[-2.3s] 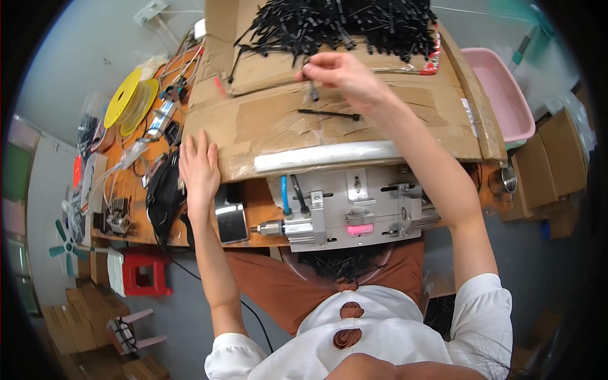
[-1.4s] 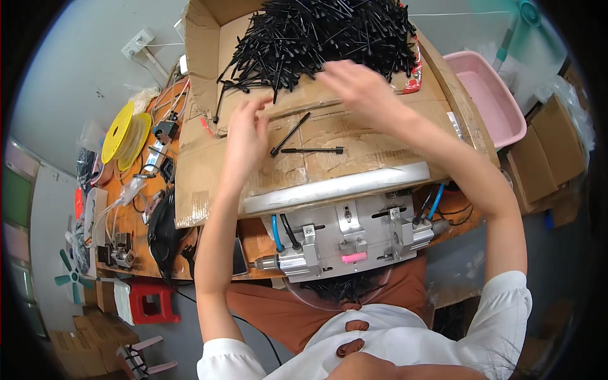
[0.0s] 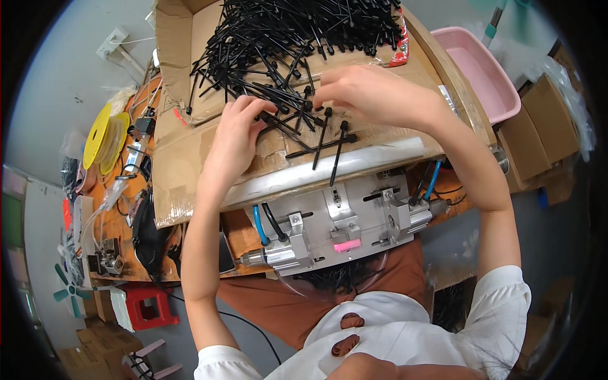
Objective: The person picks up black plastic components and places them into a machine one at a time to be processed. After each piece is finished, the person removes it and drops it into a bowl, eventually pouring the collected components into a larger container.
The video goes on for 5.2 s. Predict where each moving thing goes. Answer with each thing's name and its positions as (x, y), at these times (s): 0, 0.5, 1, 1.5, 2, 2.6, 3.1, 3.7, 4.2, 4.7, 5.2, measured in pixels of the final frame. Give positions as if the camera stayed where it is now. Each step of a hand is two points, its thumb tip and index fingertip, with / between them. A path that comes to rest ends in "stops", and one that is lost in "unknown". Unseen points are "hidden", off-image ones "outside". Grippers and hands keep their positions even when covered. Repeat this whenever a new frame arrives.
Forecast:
black plastic rod with head: (277, 123) (281, 136) (259, 176) (342, 227) (346, 228) hidden hidden hidden hidden hidden hidden
black plastic rod with head: (338, 152) (329, 127) (387, 71) (438, 132) (395, 230) (345, 233) (349, 244) hidden hidden hidden hidden
black plastic rod with head: hidden hidden hidden hidden hidden hidden (253, 181) (344, 229) hidden hidden hidden
black plastic rod with head: (322, 138) (322, 138) (322, 138) (322, 138) (322, 138) (322, 138) (339, 98) (444, 134) (345, 234) (346, 245) (346, 245)
black plastic rod with head: hidden hidden (274, 145) (274, 145) (274, 145) (274, 145) (274, 145) (274, 145) (267, 141) (256, 160) (252, 164)
left hand: (258, 122)/(270, 108) (254, 138)/(265, 125) (248, 223)/(257, 193) (352, 267)/(349, 238) (341, 262)/(344, 230) (227, 146)/(236, 132) (238, 217)/(242, 193) (357, 269)/(351, 241) (252, 151)/(256, 139) (236, 183)/(244, 170) (241, 173)/(263, 127)
right hand: (337, 107)/(323, 103) (342, 111)/(337, 105) (387, 81)/(376, 62) (430, 140)/(430, 121) (386, 250)/(396, 222) (349, 275)/(347, 245) (344, 106)/(338, 99) (435, 157)/(429, 144) (351, 273)/(352, 245) (320, 146)/(310, 133) (342, 49)/(333, 49)

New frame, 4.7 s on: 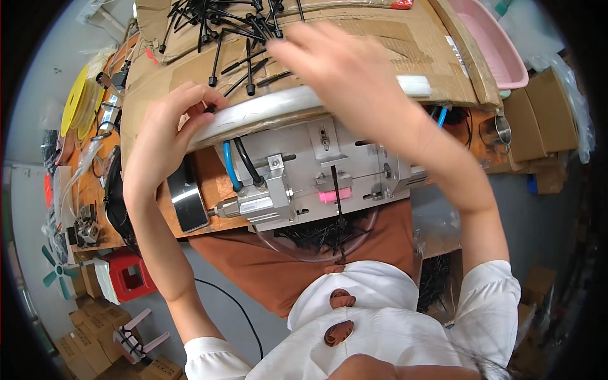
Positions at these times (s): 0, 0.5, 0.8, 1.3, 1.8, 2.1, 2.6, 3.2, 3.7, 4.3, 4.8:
black plastic rod with head: (233, 87) (226, 88) (222, 88) (222, 88) (209, 102) (327, 182) (335, 180) hidden hidden hidden hidden
black plastic rod with head: hidden (237, 24) (326, 184) (332, 179) hidden hidden hidden hidden hidden hidden hidden
black plastic rod with head: hidden hidden (430, 40) (403, 127) (335, 186) (338, 203) hidden hidden hidden hidden hidden
black plastic rod with head: (274, 78) (274, 78) (274, 78) (274, 78) (274, 78) (274, 78) (402, 81) (337, 184) hidden hidden hidden
black plastic rod with head: (217, 59) (217, 59) (217, 59) (217, 59) (217, 59) (217, 59) (217, 59) (215, 83) (337, 183) (338, 214) hidden
left hand: (209, 118)/(219, 103) (213, 101)/(242, 42) (328, 231)/(330, 197) (330, 227)/(335, 189) (200, 132)/(204, 110) (319, 235)/(322, 199) (334, 226)/(339, 188) (211, 122)/(217, 101) (332, 238)/(338, 199) (315, 244)/(317, 205) (271, 152)/(284, 102)
right hand: (310, 76)/(299, 59) outside (454, 42)/(424, 31) (385, 189)/(393, 153) (342, 228)/(339, 195) (338, 90)/(328, 55) (409, 150)/(404, 114) (340, 226)/(339, 197) (325, 3)/outside (353, 230)/(350, 202) (360, 210)/(347, 175)

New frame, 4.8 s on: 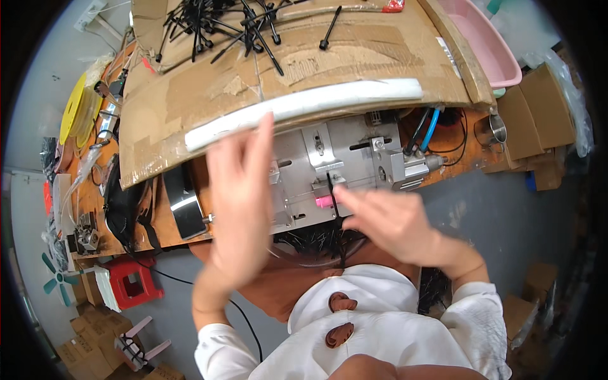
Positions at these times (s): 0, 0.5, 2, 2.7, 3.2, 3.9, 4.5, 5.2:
black plastic rod with head: (270, 54) (265, 75) (222, 44) (324, 184) (328, 209) hidden hidden hidden
black plastic rod with head: hidden hidden (301, 13) (465, 69) (332, 188) hidden hidden hidden
black plastic rod with head: hidden hidden (264, 36) (264, 36) (264, 36) (267, 38) (239, 118) (326, 183)
black plastic rod with head: hidden hidden (290, 26) (290, 26) (290, 26) (290, 26) (327, 68) (381, 149)
left hand: (260, 161)/(270, 112) (226, 60)/(241, 47) (227, 94)/(231, 52) (331, 233)/(330, 197) (317, 251)/(305, 214) (241, 40)/(235, 38) (255, 180)/(252, 154) (323, 229)/(325, 189)
right hand: (351, 215)/(336, 181) (294, 20)/(277, 21) (340, 1)/outside (478, 93)/(461, 66) (341, 237)/(339, 202) (347, 67)/(360, 66) outside (369, 200)/(376, 171)

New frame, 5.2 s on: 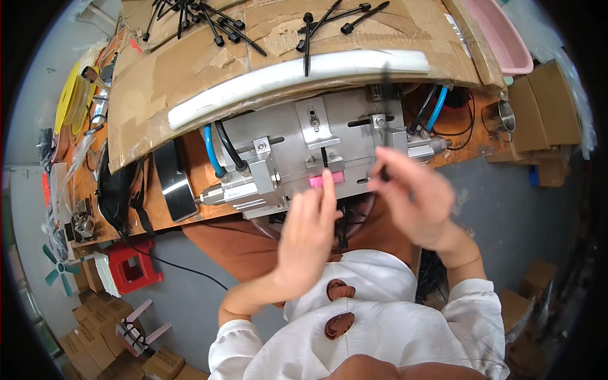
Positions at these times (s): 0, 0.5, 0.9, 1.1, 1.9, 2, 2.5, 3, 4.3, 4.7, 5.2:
black plastic rod with head: (385, 123) (324, 168) (327, 175) (327, 175) hidden hidden hidden hidden hidden hidden hidden
black plastic rod with head: (211, 25) (217, 34) (207, 61) (217, 74) (331, 178) hidden hidden hidden hidden hidden hidden
black plastic rod with head: (307, 45) (307, 45) (307, 45) (280, 46) (344, 168) (322, 172) (327, 192) hidden hidden hidden hidden
black plastic rod with head: hidden hidden (192, 53) (192, 53) (192, 53) (135, 87) (287, 163) (321, 165) hidden hidden hidden
black plastic rod with head: (320, 24) (320, 24) (320, 24) (320, 24) (320, 24) (320, 24) (320, 24) (361, 76) hidden hidden hidden
black plastic rod with head: (365, 18) (365, 18) (365, 18) (365, 18) (365, 18) (365, 18) (365, 18) (365, 18) (365, 18) (414, 27) (324, 168)
black plastic rod with head: (242, 37) (242, 37) (242, 37) (242, 37) (242, 37) (242, 37) (242, 37) (242, 37) (311, 163) (325, 163) hidden
left hand: (321, 209)/(323, 165) (220, 42)/(220, 28) (199, 111)/(203, 92) (237, 160)/(234, 109) (147, 116)/(142, 93) (134, 111)/(135, 89) (294, 216)/(285, 177) (320, 214)/(327, 171) (314, 219)/(315, 180) (328, 213)/(329, 177) (308, 221)/(295, 181)
right hand: (371, 179)/(379, 147) (326, 213)/(324, 177) (329, 52)/(313, 32) (302, 16)/(298, 11) (349, 208)/(348, 175) (335, 214)/(330, 181) (333, 76)/(302, 47) (364, 156)/(362, 133) (375, 28)/(374, 16) (410, 57)/(403, 32) (335, 215)/(330, 182)

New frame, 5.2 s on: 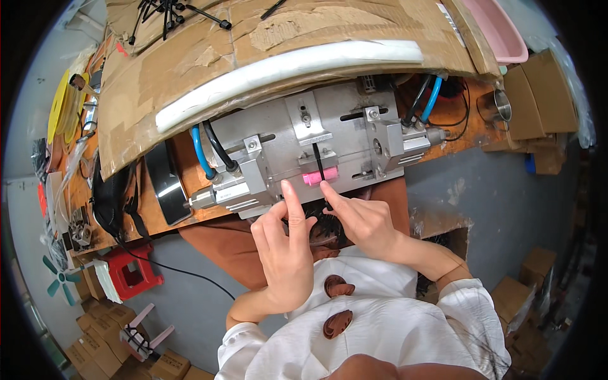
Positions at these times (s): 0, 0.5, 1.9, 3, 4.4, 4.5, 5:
black plastic rod with head: (207, 16) (218, 23) hidden hidden hidden hidden hidden
black plastic rod with head: (274, 9) (274, 9) (322, 166) hidden hidden hidden hidden
bunch of black plastic rods: hidden hidden hidden hidden (205, 6) (206, 1) (241, 0)
left hand: (305, 221)/(290, 182) (225, 29)/(219, 14) (319, 241)/(303, 209) unknown
right hand: (333, 214)/(327, 181) (331, 18)/(316, 3) (333, 215)/(324, 179) (309, 213)/(319, 181) (220, 3)/(192, 7) (229, 3)/(212, 8) (348, 15)/(295, 11)

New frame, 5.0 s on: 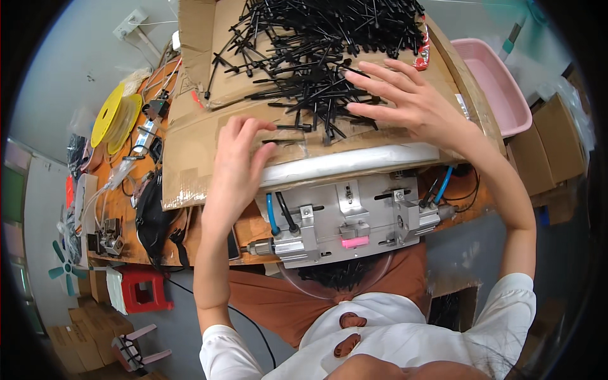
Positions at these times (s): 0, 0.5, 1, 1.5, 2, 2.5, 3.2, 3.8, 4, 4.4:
black plastic rod with head: (283, 142) (283, 142) (311, 155) (254, 114) (251, 98) (348, 227) (359, 245) hidden hidden hidden
black plastic rod with head: hidden hidden hidden hidden (358, 79) (459, 123) (371, 234) (365, 248) hidden hidden
left hand: (268, 142)/(271, 128) (273, 123)/(275, 113) (323, 162)/(308, 147) (255, 122)/(258, 115) (264, 143)/(259, 128) (349, 273)/(354, 241) (343, 281)/(344, 247) (334, 205)/(340, 174) (309, 134)/(304, 124) (240, 130)/(254, 121)
right hand: (389, 112)/(351, 108) (390, 115)/(352, 95) (302, 97)/(297, 80) (312, 11)/(309, 6) (356, 85)/(348, 70) (467, 115)/(451, 90) (370, 268)/(375, 243) (390, 212)/(385, 184) (337, 85)/(323, 78) (347, 89)/(343, 85)

